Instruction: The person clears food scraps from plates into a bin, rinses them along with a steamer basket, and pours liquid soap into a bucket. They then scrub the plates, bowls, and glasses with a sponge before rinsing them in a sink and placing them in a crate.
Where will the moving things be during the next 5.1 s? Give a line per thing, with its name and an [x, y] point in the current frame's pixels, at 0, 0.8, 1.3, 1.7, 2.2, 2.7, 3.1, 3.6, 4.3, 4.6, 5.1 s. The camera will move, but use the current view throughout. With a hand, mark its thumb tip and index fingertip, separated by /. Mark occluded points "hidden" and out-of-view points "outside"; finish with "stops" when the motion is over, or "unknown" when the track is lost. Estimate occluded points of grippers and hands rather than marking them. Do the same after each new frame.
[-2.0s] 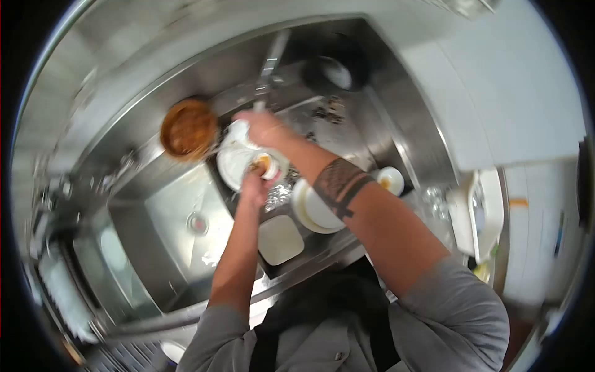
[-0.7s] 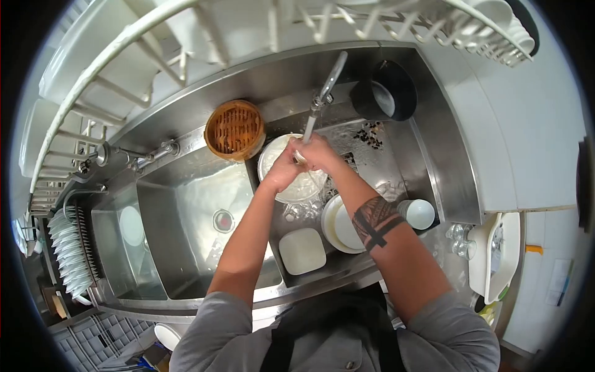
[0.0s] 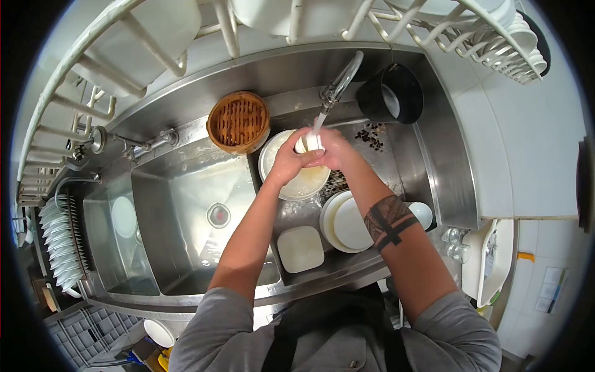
small white sauce cup: [310, 143] [303, 143] [301, 153] [301, 145] [304, 137] [304, 141] hidden hidden [487, 316] [481, 331] hidden
left hand: [320, 150]/[311, 131] [302, 134]/[305, 123] [298, 136]/[306, 137] [291, 135]/[304, 131] [311, 147]/[308, 132] [288, 126]/[305, 126] [312, 140]/[315, 140] [335, 126]/[327, 123] [369, 267]/[370, 263] [368, 273]/[368, 270] [399, 251]/[397, 248]
right hand: [315, 115]/[306, 128] [303, 108]/[312, 119] [305, 144]/[311, 137] [314, 135]/[313, 125] [315, 125]/[319, 120] [315, 140]/[318, 131] [319, 137]/[328, 136] [439, 298]/[444, 282] [491, 316]/[490, 320] [475, 337]/[474, 336] outside

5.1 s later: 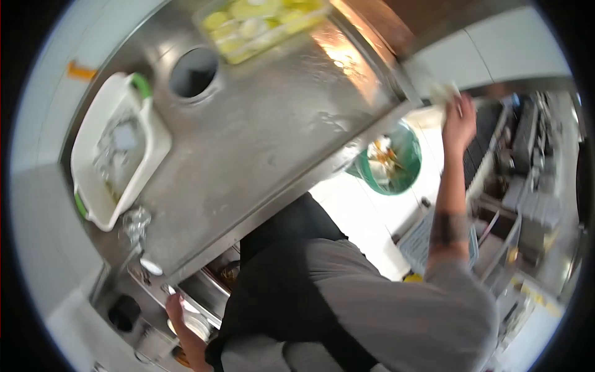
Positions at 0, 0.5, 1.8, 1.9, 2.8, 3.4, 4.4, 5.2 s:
jug of yellow liquid soap: hidden hidden hidden hidden hidden hidden [259, 328] [188, 366]
left hand: [178, 290]/[178, 287] [184, 312]/[182, 309] [165, 331]/[167, 329] [169, 323]/[169, 323] [194, 333]/[192, 331] [261, 355]/[260, 353] [255, 338]/[239, 336] outside/[166, 370]
right hand: [452, 99]/[455, 91] [342, 79]/[339, 72] [168, 361]/[168, 361] [158, 346]/[157, 345] [129, 256]/[124, 251] [196, 221]/[194, 216] [248, 325]/[249, 316] [172, 369]/[170, 362]

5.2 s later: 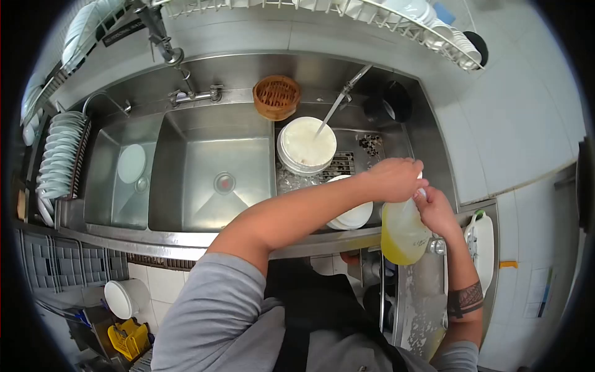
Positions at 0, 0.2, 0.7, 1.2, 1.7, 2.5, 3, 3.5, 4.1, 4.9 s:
jug of yellow liquid soap: [404, 229] [402, 201] [432, 165] [440, 144] [442, 143] [409, 296] [376, 338] [370, 336] [343, 296] hidden
left hand: [416, 180]/[416, 172] [409, 127]/[395, 128] [326, 185]/[330, 183] [300, 194]/[303, 192] [311, 196]/[313, 192] [428, 257]/[410, 249] [384, 324]/[390, 317] [381, 327]/[384, 316] [344, 262]/[367, 244] [343, 252]/[353, 237]
right hand: [415, 190]/[414, 197] [407, 166]/[411, 176] [413, 120]/[426, 134] [422, 108]/[433, 114] [428, 105]/[439, 116] [415, 266]/[413, 267] [376, 322]/[376, 321] [371, 321]/[370, 320] [358, 278]/[356, 281] [374, 250]/[375, 248]

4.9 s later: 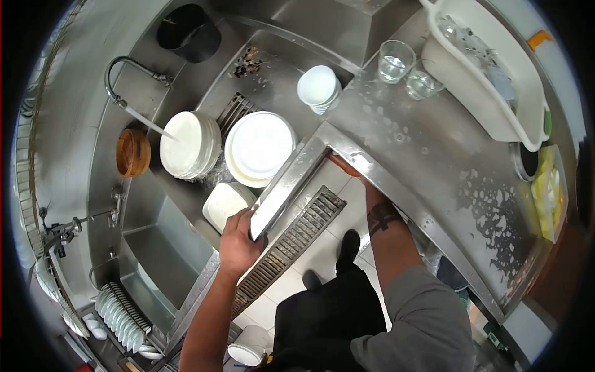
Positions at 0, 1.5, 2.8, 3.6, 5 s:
blue-grey sponge: [499, 82] [499, 80] [238, 19] [206, 83] [491, 91]
left hand: [261, 233]/[253, 209] [218, 36]/[218, 32] [155, 53]/[181, 45] [207, 86]/[215, 81] [438, 100]/[434, 85]
right hand: [362, 153]/[362, 148] [501, 75]/[502, 67] outside [181, 79]/[203, 88] [502, 99]/[493, 88]

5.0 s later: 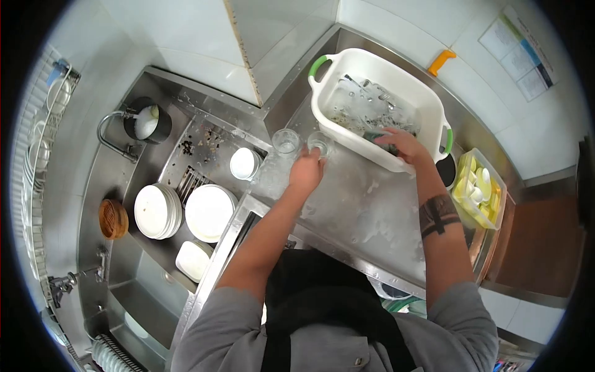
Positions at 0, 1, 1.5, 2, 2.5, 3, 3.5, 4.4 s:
blue-grey sponge: [377, 137] [154, 206] [174, 156] [296, 143] [407, 128] [370, 134] hidden hidden
clear drinking glass: [319, 145] [165, 196] [195, 174] [268, 154] [292, 169] [298, 166] [183, 222] hidden
clear drinking glass: [285, 143] [285, 143] [285, 143] [285, 143] [285, 143] [283, 144] [156, 209] [139, 185]
curved metal faucet spout: [101, 124] [101, 124] [101, 124] [101, 124] [101, 124] [101, 124] [99, 131] [98, 156]
left hand: [323, 162]/[319, 152] [149, 192]/[156, 189] [183, 187]/[187, 164] [270, 153]/[273, 153] [295, 184]/[296, 178] [282, 162]/[284, 157] [161, 223]/[160, 215] [139, 186]/[140, 184]
right hand: [383, 143]/[379, 133] [141, 196]/[155, 197] [169, 139]/[178, 150] [304, 127]/[291, 131] [402, 119]/[411, 112] [305, 184]/[305, 182] [116, 132]/[120, 116] [118, 181]/[117, 179]

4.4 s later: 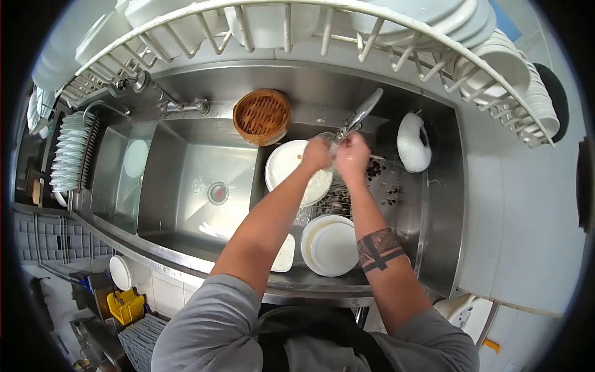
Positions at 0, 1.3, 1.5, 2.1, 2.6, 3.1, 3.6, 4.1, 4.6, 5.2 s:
clear drinking glass: hidden [201, 219] [213, 222] [159, 208] [118, 193] hidden hidden hidden hidden hidden
clear drinking glass: [325, 144] [193, 203] [198, 208] [150, 199] [114, 191] [106, 184] [97, 176] [125, 196] [114, 189] [119, 153]
left hand: [330, 152]/[330, 149] [194, 212]/[197, 208] [198, 212]/[201, 212] [160, 195]/[163, 190] [117, 189]/[117, 184] [150, 192]/[152, 188] [96, 160]/[101, 156] [126, 192]/[128, 190] [117, 184]/[120, 187] [115, 160]/[117, 160]
right hand: [339, 137]/[340, 132] [196, 208]/[204, 208] [209, 221]/[211, 226] [195, 185]/[190, 183] [112, 176]/[124, 174] [139, 184]/[136, 182] [88, 162]/[91, 146] [127, 190]/[136, 183] [138, 194]/[142, 193] [124, 231]/[127, 228]

